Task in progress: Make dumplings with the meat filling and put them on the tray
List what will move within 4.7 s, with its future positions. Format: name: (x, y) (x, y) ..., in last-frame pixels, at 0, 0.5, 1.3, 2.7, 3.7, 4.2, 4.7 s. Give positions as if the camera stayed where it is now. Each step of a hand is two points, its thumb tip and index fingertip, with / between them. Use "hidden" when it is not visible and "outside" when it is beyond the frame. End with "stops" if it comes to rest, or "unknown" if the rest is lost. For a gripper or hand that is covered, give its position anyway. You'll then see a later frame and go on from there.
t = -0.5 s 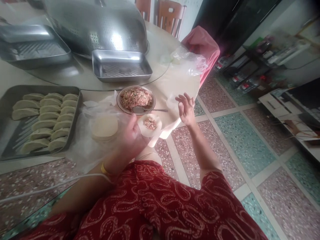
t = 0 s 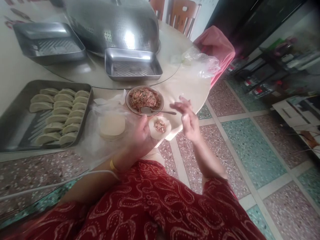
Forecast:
dumpling wrapper with meat filling: (159, 127) (154, 133) (153, 122) (162, 129) (164, 136) (162, 140) (158, 144)
left hand: (147, 116)/(164, 113) (144, 117)/(161, 111) (134, 111)/(158, 108) (149, 115)/(169, 117) (160, 121)/(179, 126) (168, 138)/(172, 145) unknown
right hand: (184, 115)/(170, 106) (159, 135)/(145, 126) (147, 158)/(144, 138) (172, 141)/(172, 139) (159, 145)/(159, 146) (156, 152)/(156, 155) (156, 158)/(156, 157)

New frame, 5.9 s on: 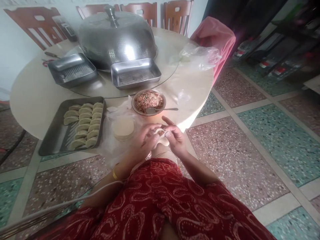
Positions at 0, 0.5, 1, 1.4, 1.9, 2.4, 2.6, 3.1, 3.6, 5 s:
dumpling wrapper with meat filling: (162, 136) (159, 133) (157, 131) (155, 131) (153, 132) (152, 133) (152, 133) (151, 136) (150, 134) (145, 136)
left hand: (157, 132)/(160, 127) (153, 131)/(155, 133) (150, 129)/(152, 129) (150, 129)/(151, 130) (150, 130)/(153, 130) (147, 133)/(146, 134) (145, 131)/(145, 134) (145, 133)/(146, 134) (146, 136)/(148, 134) (141, 133)/(141, 128)
right hand: (166, 133)/(162, 133) (160, 134)/(159, 126) (158, 130)/(157, 127) (154, 131)/(153, 131) (153, 132)/(149, 124) (154, 131)/(150, 130) (153, 132)/(150, 130) (151, 136)/(148, 135) (148, 137)/(143, 129) (146, 127)/(140, 123)

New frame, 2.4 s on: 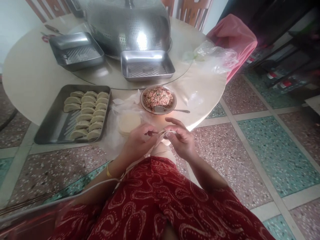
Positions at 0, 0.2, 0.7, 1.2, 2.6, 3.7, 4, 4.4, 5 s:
dumpling wrapper with meat filling: (163, 135) (162, 135) (161, 138) (162, 136) (156, 138) (165, 132) stops
left hand: (158, 134)/(156, 135) (156, 132)/(154, 135) (155, 134)/(156, 135) (157, 138)/(159, 136) (151, 134)/(152, 129) (162, 135)/(159, 131) (160, 132)/(154, 130) (162, 134)/(158, 132) (162, 133)/(158, 132)
right hand: (165, 133)/(162, 131) (164, 134)/(161, 132) (161, 138)/(159, 137) (159, 139)/(155, 131) (161, 130)/(152, 123) (169, 127)/(167, 129) (166, 128)/(163, 125) (165, 127)/(164, 131) (165, 128)/(165, 132)

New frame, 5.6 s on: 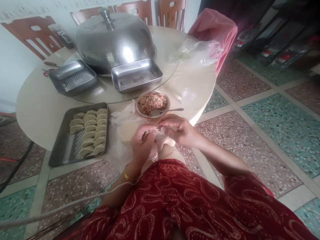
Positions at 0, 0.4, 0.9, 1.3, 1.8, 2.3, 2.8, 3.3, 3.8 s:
dumpling wrapper with meat filling: (159, 135) (160, 132) (163, 133) (163, 133) (165, 135) (164, 133) (166, 130) (170, 135) (181, 142)
left hand: (155, 131)/(153, 131) (155, 129)/(155, 124) (160, 131)/(160, 129) (165, 136)/(163, 132) (166, 134)/(164, 131) (165, 133)/(161, 129) (164, 131)/(164, 126) (169, 134)/(169, 132) (177, 141)/(179, 141)
right hand: (162, 129)/(156, 132) (166, 132)/(164, 131) (169, 130)/(168, 132) (169, 127)/(169, 130) (170, 128)/(168, 133) (167, 135)/(162, 131) (169, 131)/(166, 125) (191, 121)/(174, 116) (181, 118)/(166, 120)

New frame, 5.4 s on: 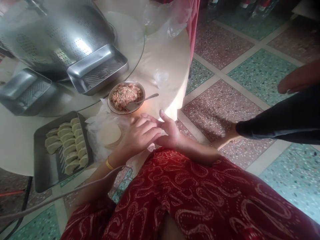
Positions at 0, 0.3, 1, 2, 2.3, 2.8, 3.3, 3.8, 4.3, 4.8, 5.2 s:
right hand: (159, 112)/(143, 115) (158, 112)/(143, 115) (156, 116)/(142, 119) (161, 111)/(146, 113) (161, 110)/(146, 113) (165, 109)/(149, 108) (166, 108)/(150, 107) (164, 109)/(149, 107) (163, 110)/(148, 109) (166, 109)/(150, 107) (166, 111)/(150, 108)

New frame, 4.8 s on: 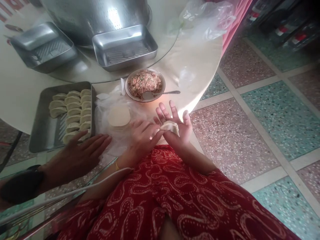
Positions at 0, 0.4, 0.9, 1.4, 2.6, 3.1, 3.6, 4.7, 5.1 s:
dumpling wrapper with meat filling: (170, 128) (170, 130) (169, 131) (170, 135) (170, 137) hidden hidden hidden hidden
left hand: (162, 129)/(159, 130) (161, 129)/(160, 128) (162, 129)/(161, 129) (169, 133)/(167, 129) (167, 135)/(167, 134) (168, 137)/(168, 133) (165, 137)/(165, 137) (171, 139)/(171, 140) (172, 141)/(170, 140)
right hand: (186, 109)/(170, 101) (185, 110)/(170, 103) (182, 110)/(168, 104) (181, 115)/(167, 111) (171, 118)/(159, 114) (170, 116)/(155, 114) (165, 116)/(150, 115) (166, 113)/(149, 114) (167, 114)/(152, 115)

